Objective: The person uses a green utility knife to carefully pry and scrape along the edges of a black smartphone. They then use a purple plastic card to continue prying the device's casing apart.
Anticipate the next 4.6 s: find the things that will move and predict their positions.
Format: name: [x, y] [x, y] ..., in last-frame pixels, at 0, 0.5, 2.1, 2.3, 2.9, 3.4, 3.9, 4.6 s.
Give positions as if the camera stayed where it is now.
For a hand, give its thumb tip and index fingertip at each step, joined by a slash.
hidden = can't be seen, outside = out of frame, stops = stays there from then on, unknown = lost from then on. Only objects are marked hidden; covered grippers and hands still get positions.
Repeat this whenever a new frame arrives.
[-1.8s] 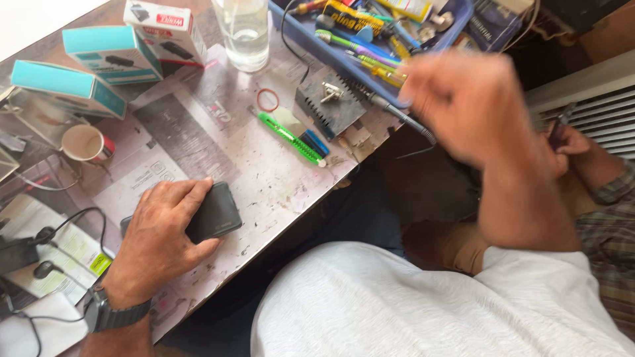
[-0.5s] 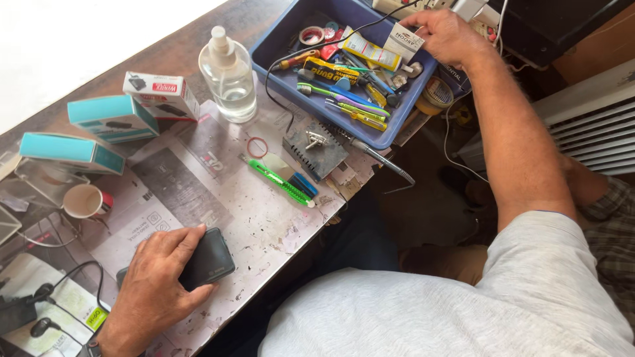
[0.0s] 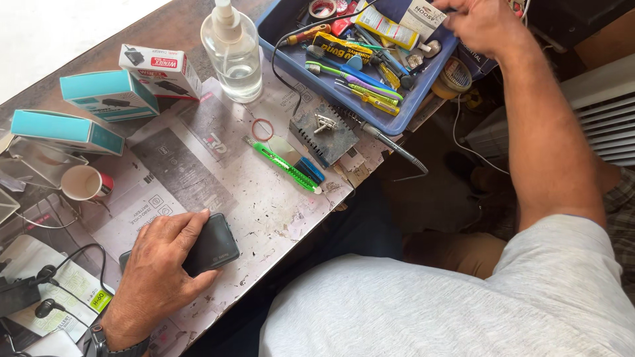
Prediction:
black smartphone: [183, 253] [183, 251] [184, 249] [183, 251] [200, 244] stops
purple plastic card: hidden hidden [478, 1] [446, 49] [337, 220] [278, 187] [276, 187] [276, 194]
small white printed packet: [423, 18] [415, 34] stops
left hand: [214, 273]/[204, 211] [213, 271]/[205, 208] [214, 274]/[207, 211] [215, 277]/[208, 216] [219, 267]/[210, 224] [215, 265]/[206, 217] stops
right hand: [428, 14]/[417, 6] [438, 24]/[428, 7] outside unknown

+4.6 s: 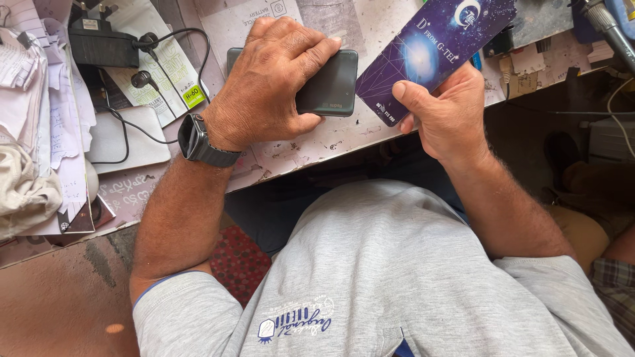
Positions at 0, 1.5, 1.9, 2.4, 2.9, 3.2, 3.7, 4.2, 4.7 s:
purple plastic card: [435, 50] [444, 33] [417, 29] [412, 46] [395, 41] [396, 54] [409, 42] [435, 21] [451, 30]
left hand: [317, 110]/[338, 45] [327, 125]/[340, 51] [349, 107]/[358, 78] [369, 198]/[374, 186] [371, 154]/[368, 149] [368, 123]/[365, 123] [366, 136]/[362, 137] [378, 199]/[371, 193] [316, 115]/[333, 48]
right hand: [398, 82]/[404, 61] [413, 67]/[416, 59] [410, 48]/[412, 26] [418, 54]/[425, 34] [411, 61]/[417, 44] [411, 68]/[416, 50] [416, 58]/[422, 24] [435, 26]/outside [423, 35]/[436, 11]

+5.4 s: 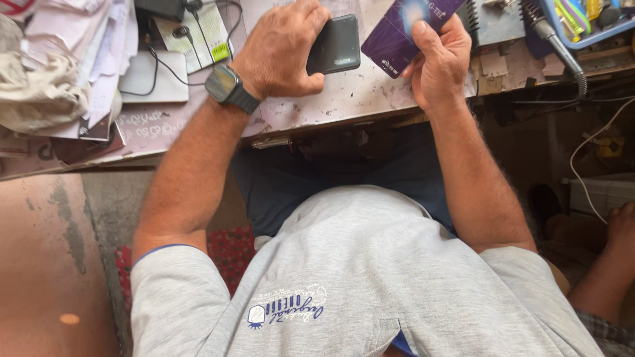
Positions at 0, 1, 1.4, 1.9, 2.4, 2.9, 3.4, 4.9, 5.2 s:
purple plastic card: [422, 14] outside outside outside [437, 3] [438, 6] [428, 13] outside outside
left hand: [318, 71]/[325, 15] [323, 62]/outside [321, 61]/outside [320, 61]/outside [320, 65]/outside [319, 63]/outside [321, 65]/outside [326, 67]/outside [326, 66]/outside
right hand: [417, 7]/[416, 9] [409, 12]/outside [397, 20]/[400, 10] [395, 24]/[398, 23] [392, 35]/[399, 42] [396, 32]/[400, 45] [391, 40]/[396, 46] [380, 15]/[378, 18] [379, 16]/[376, 21]

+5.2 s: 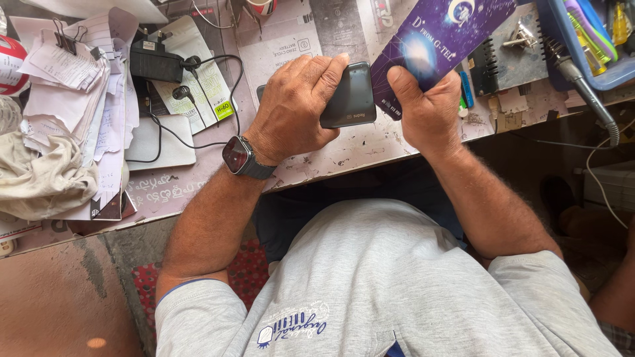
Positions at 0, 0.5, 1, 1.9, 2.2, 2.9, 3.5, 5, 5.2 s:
black smartphone: [319, 99] [319, 100] [319, 100] [317, 107] [317, 104] [318, 104] [318, 107] [322, 106] [331, 95]
purple plastic card: [438, 43] [437, 44] [434, 36] [421, 40] [433, 46] [437, 53] [434, 44] [414, 34] [432, 30]
left hand: [338, 117]/[346, 55] [337, 116]/[344, 56] [338, 112]/[343, 54] [338, 120]/[350, 68] [337, 119]/[347, 64] [339, 121]/[348, 62] [340, 120]/[349, 65] [345, 123]/[357, 65] [340, 115]/[341, 40]

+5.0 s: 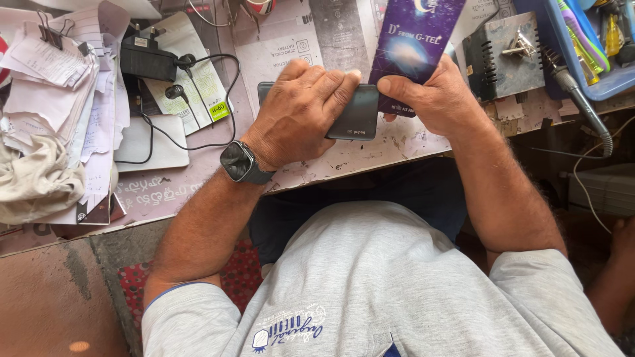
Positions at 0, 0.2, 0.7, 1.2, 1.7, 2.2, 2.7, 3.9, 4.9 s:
black smartphone: [319, 110] [329, 99] [321, 61] [290, 41] [273, 59] [273, 57] [275, 50] [271, 57] [260, 67]
purple plastic card: [414, 41] [432, 38] [457, 46] [421, 54] [399, 72] [404, 66] [407, 72] [404, 87] [386, 122]
left hand: [342, 127]/[356, 70] [337, 119]/[341, 45] [283, 69]/outside outside outside [183, 0]/outside [182, 4]/outside [181, 3]/outside [165, 9]/[248, 16]
right hand: [381, 81]/[382, 78] [392, 78]/[394, 70] [407, 76]/[404, 71] [382, 74]/[390, 58] [359, 95]/[367, 84] [363, 86]/[370, 82] [365, 85]/[369, 87] [359, 99]/[356, 105] [351, 124]/[352, 128]

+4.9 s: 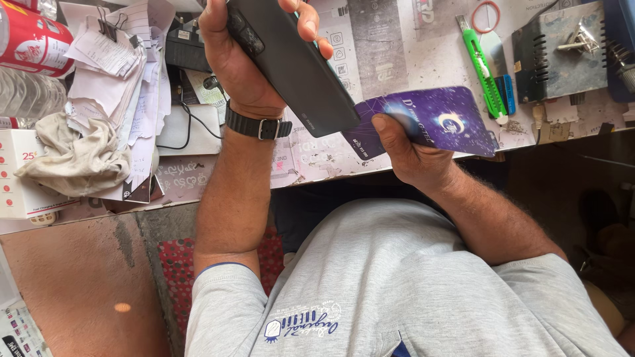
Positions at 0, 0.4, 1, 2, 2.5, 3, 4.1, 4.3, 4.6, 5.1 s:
black smartphone: [293, 62] [299, 62] [307, 52] [311, 57] [313, 59] [316, 61] [325, 64] [327, 65] [327, 64] [320, 59]
purple plastic card: [419, 122] [424, 108] [421, 110] [425, 106] [426, 104] [424, 103] [429, 93] [433, 90] [439, 70] [430, 70]
left hand: [206, 5]/[283, 12] [220, 1]/[290, 10] outside [232, 0]/outside [239, 0]/[313, 7] [245, 2]/outside [265, 0]/[328, 8] outside/[329, 6] outside/[331, 8] [240, 9]/[313, 2]
right hand: [381, 122]/[381, 127] [385, 114]/[386, 122] [388, 106]/[387, 113] [389, 102]/[387, 112] [389, 102]/[390, 104] [388, 101]/[390, 100] [391, 98]/[392, 104] [392, 98]/[396, 101] [398, 89]/[401, 90] [402, 84]/[400, 86]

